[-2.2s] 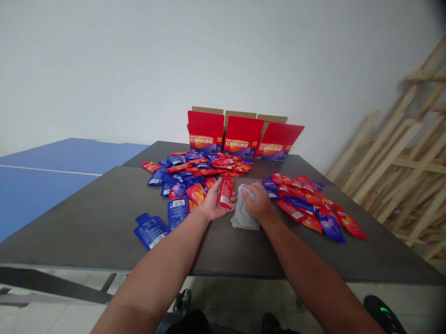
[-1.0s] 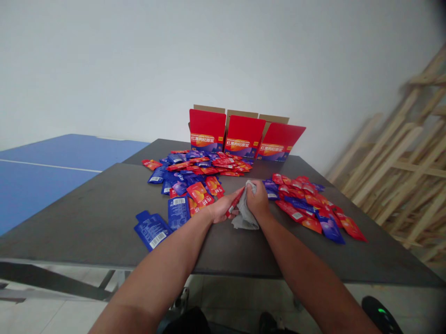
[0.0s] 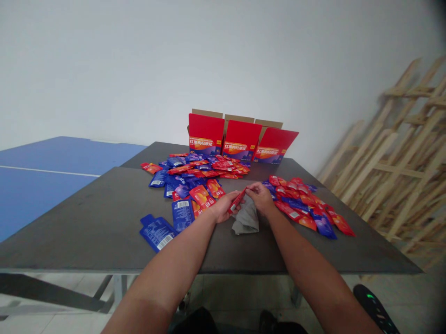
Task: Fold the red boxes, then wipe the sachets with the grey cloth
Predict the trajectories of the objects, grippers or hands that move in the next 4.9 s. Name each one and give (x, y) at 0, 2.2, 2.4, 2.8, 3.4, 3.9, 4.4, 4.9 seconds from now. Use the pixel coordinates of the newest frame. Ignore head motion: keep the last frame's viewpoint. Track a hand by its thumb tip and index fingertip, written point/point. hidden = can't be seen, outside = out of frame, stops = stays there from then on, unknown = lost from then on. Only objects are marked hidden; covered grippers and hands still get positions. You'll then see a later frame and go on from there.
red sachet: (201, 196) (209, 172) (239, 194) (235, 198) (226, 191) (233, 193) (236, 202) (230, 194)
left hand: (239, 193)/(244, 196) (245, 197)/(247, 196) (235, 187)/(245, 194) (231, 186)/(244, 192) (222, 180)/(232, 186) (232, 185)/(242, 195) (237, 190)/(243, 200) (226, 183)/(236, 192)
right hand: (246, 189)/(250, 188) (210, 186)/(211, 165) (242, 199)/(234, 182) (241, 206)/(229, 191) (243, 196)/(241, 192) (231, 210)/(225, 208) (245, 195)/(240, 191) (244, 198)/(239, 194)

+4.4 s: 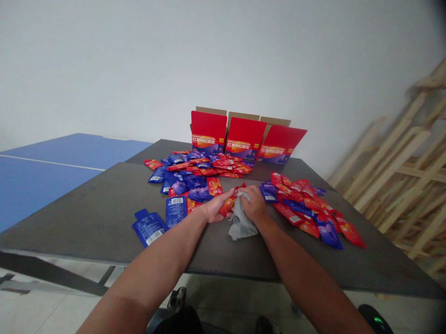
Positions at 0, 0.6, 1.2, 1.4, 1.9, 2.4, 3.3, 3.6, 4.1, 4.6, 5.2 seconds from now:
grey cloth: (241, 221) (237, 218) (234, 220) (238, 218) (241, 213) (234, 220) (234, 212) (233, 219) (239, 217) (240, 214) (233, 221)
red sachet: (230, 202) (225, 194) (228, 203) (230, 204) (223, 192) (224, 195) (223, 189) (225, 190) (232, 199) stops
left hand: (234, 190)/(240, 201) (224, 182)/(233, 192) (234, 189)/(241, 199) (236, 190)/(236, 202) (221, 179)/(233, 188) (225, 187)/(235, 184) (222, 183)/(223, 182) (224, 181)/(230, 182) (235, 189)/(241, 192) (229, 186)/(238, 192) unknown
right hand: (243, 196)/(238, 191) (240, 199)/(236, 194) (236, 197)/(233, 195) (243, 193)/(241, 190) (251, 188)/(251, 186) (231, 202)/(227, 201) (244, 194)/(241, 192) (235, 205)/(231, 202) (241, 198)/(236, 196) (249, 192)/(245, 189) (235, 201)/(231, 199)

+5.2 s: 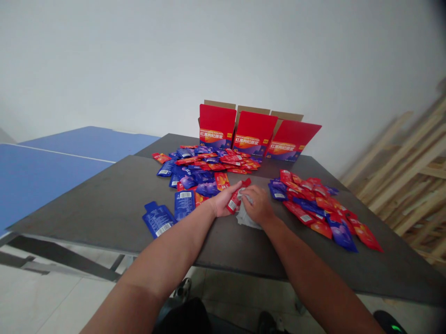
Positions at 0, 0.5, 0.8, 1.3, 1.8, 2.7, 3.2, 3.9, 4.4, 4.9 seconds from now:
grey cloth: (245, 216) (253, 209) (235, 218) (235, 217) (243, 215) (237, 212) stops
red sachet: (238, 195) (239, 195) (233, 190) (237, 196) (239, 201) (240, 191) (287, 179) (297, 182) hidden hidden
right hand: (244, 197)/(239, 194) (260, 185)/(258, 184) (239, 202)/(235, 200) (242, 198)/(237, 194) (255, 187)/(254, 184) (242, 200)/(237, 187) (291, 183)/(288, 175) (298, 183)/(299, 183) (216, 186)/(224, 184) (229, 186)/(228, 180)

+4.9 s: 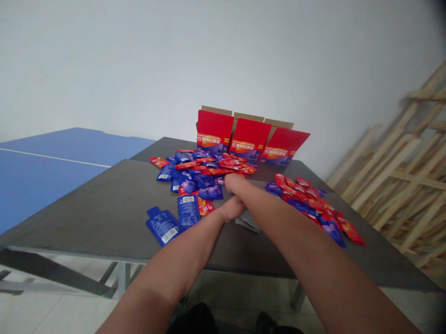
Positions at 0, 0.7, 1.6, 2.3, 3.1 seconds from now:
red sachet: (227, 189) (242, 199) (233, 190) (239, 198) (234, 195)
left hand: (254, 203)/(255, 197) (242, 189)/(249, 190) (229, 180)/(238, 180) (241, 188)/(249, 189) (235, 183)/(243, 189)
right hand: (228, 189)/(227, 184) (245, 201)/(238, 192) (247, 206)/(239, 204) (245, 198)/(240, 194) (243, 202)/(238, 197)

